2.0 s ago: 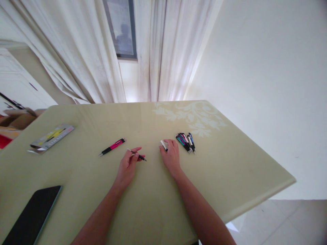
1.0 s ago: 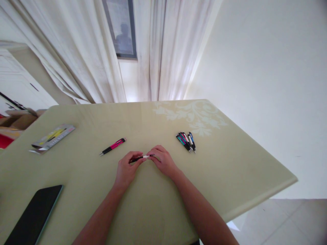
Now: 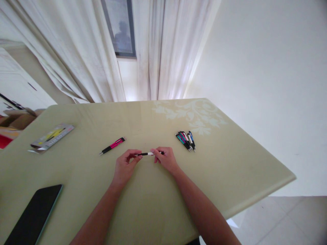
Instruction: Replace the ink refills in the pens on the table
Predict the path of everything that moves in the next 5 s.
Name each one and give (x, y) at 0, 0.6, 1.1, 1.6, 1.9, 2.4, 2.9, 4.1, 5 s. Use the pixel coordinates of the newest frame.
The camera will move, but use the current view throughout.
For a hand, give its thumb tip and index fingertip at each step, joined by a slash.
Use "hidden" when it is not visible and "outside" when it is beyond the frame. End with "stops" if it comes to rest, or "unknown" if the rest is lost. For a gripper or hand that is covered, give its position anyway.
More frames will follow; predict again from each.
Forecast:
white pen barrel: (153, 154) (154, 152) (156, 151) (157, 150) (157, 150) (157, 151) (156, 151) (191, 138) (189, 139)
pink pen barrel: (118, 143) (118, 143) (118, 143) (118, 143) (118, 143) (118, 143) (118, 143) (121, 145) (158, 143)
black pen grip section: (106, 150) (106, 150) (106, 150) (106, 150) (106, 150) (106, 150) (106, 150) (109, 151) (151, 143)
left hand: (142, 155)/(140, 152) (141, 153)/(141, 153) (142, 154)/(140, 153) (141, 153)/(143, 155) (142, 155)/(143, 157) (143, 157)/(144, 156) (142, 156)/(143, 155) (121, 152)/(115, 145) (148, 144)/(148, 143)
right hand: (151, 149)/(152, 157) (153, 147)/(154, 153) (155, 144)/(156, 151) (156, 143)/(157, 150) (156, 143)/(158, 150) (156, 144)/(156, 149) (153, 148)/(155, 148) (189, 136)/(188, 135) (160, 143)/(159, 145)

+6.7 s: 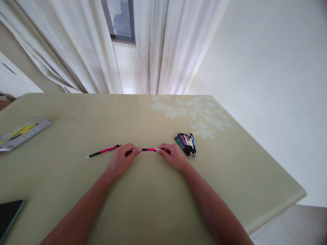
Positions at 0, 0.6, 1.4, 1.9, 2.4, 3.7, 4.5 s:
pink pen barrel: (154, 150) (155, 149) (156, 148) (161, 143) (163, 139) (159, 141) (164, 139)
black pen grip section: (144, 150) (143, 149) (133, 151) (130, 148) (129, 149) (130, 150) (133, 152)
right hand: (156, 150)/(157, 153) (157, 149)/(158, 153) (159, 148)/(158, 151) (166, 142)/(163, 144) (168, 141)/(164, 138) (166, 146)/(164, 145) (157, 150)/(157, 149)

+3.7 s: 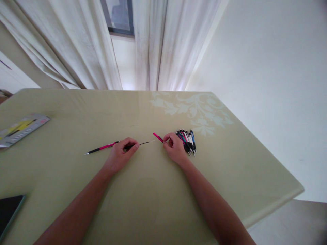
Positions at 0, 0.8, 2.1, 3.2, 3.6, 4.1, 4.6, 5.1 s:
black pen grip section: (129, 146) (132, 148) (128, 145) (137, 146) (139, 145) (130, 139) (133, 140) (133, 141)
thin ink refill: (146, 142) (149, 146) (147, 144) (131, 147) stops
left hand: (139, 145)/(138, 146) (142, 148)/(141, 148) (137, 142)/(137, 143) (139, 148)/(142, 142) (140, 148)/(139, 136) (135, 141)/(134, 133) (138, 142)/(136, 135) (138, 142)/(137, 136)
right hand: (166, 143)/(164, 141) (157, 147)/(157, 146) (162, 142)/(160, 144) (142, 150)/(140, 149) (143, 149)/(141, 148) (150, 146)/(149, 148) (150, 146)/(151, 145) (148, 144)/(149, 145)

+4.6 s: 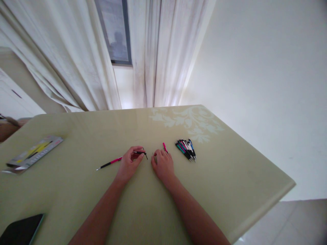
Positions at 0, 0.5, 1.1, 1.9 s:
black pen grip section: (139, 152) (140, 153) (142, 155) (154, 151)
left hand: (144, 154)/(142, 148) (144, 154)/(143, 149) (147, 156)/(144, 152) (144, 155)/(148, 153)

